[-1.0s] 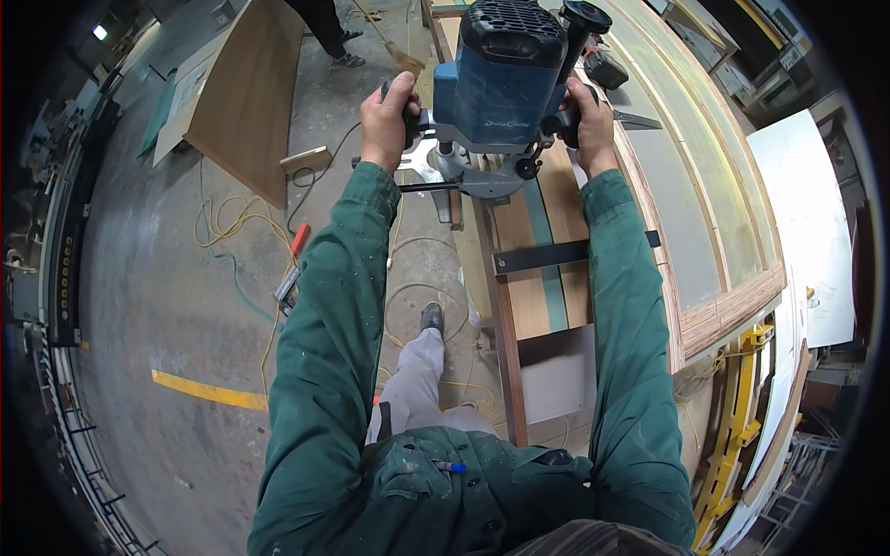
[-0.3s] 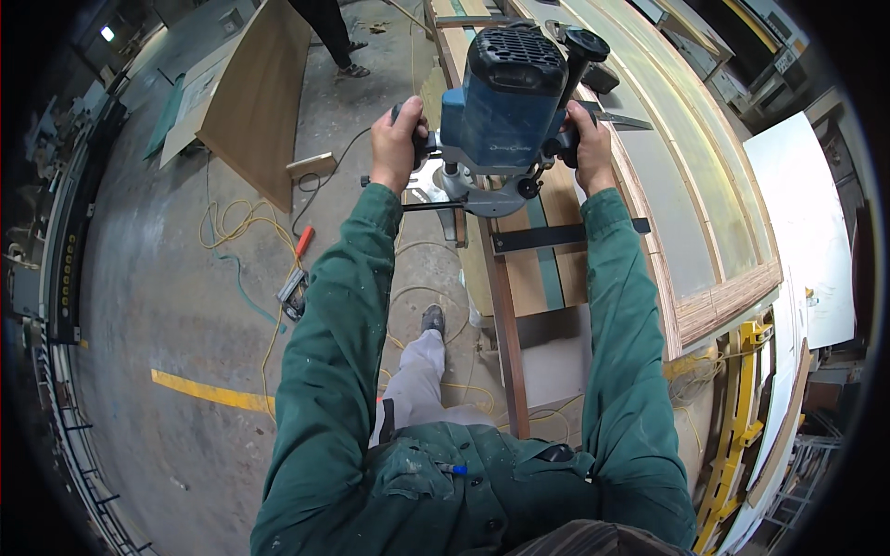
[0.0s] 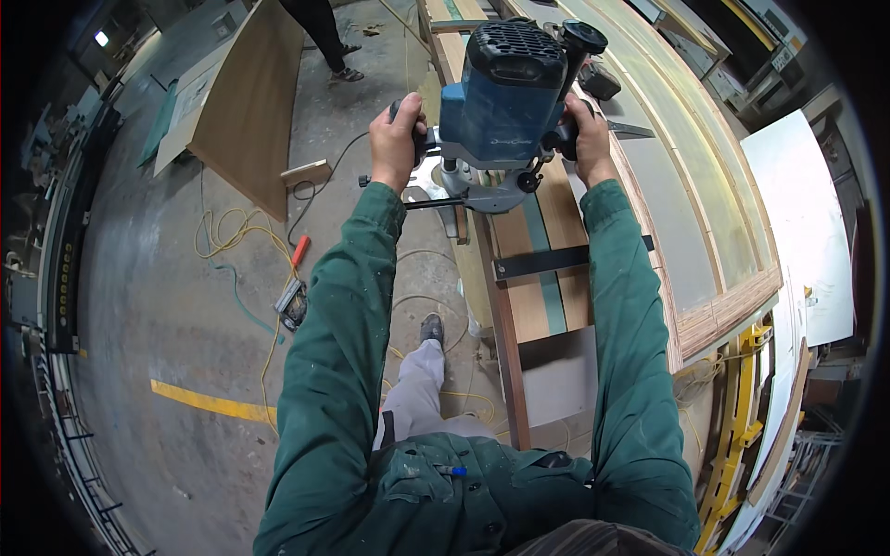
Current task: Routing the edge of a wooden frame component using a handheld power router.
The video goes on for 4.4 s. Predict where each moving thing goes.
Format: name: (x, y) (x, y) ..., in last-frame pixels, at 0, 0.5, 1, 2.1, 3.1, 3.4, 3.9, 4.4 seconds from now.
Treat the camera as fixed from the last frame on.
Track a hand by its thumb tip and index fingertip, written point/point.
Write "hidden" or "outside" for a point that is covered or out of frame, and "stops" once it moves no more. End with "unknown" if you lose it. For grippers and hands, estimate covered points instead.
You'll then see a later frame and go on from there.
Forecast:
left hand: (413, 92)/(422, 115) (422, 99)/(427, 120) (427, 107)/(433, 130) (430, 100)/(433, 125) (425, 104)/(430, 126) (427, 97)/(431, 118) (428, 92)/(432, 114) (425, 91)/(428, 114)

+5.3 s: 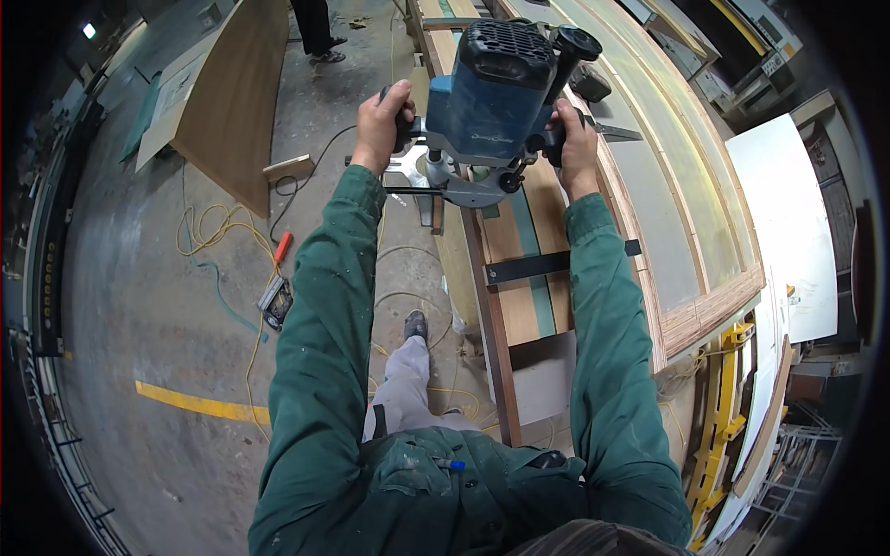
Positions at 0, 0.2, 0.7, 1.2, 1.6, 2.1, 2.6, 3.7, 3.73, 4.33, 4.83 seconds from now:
blue handheld plunge router: (487, 117) (488, 115) (495, 113) (495, 115) (498, 125) (503, 145) (509, 150) (505, 148) (505, 148) (491, 123) (484, 116)
left hand: (407, 83)/(411, 103) (403, 85)/(409, 107) (408, 95)/(414, 116) (410, 95)/(415, 117) (410, 105)/(414, 128) (411, 123)/(417, 146) (416, 130)/(420, 154) (412, 114)/(417, 139) (414, 114)/(418, 139) (405, 91)/(409, 112) (397, 84)/(405, 105)
right hand: (565, 102)/(550, 118) (564, 100)/(549, 117) (564, 90)/(551, 107) (565, 93)/(552, 109) (569, 103)/(555, 119) (576, 119)/(562, 136) (581, 124)/(566, 143) (586, 136)/(568, 151) (586, 135)/(569, 151) (567, 106)/(550, 122) (558, 102)/(546, 119)

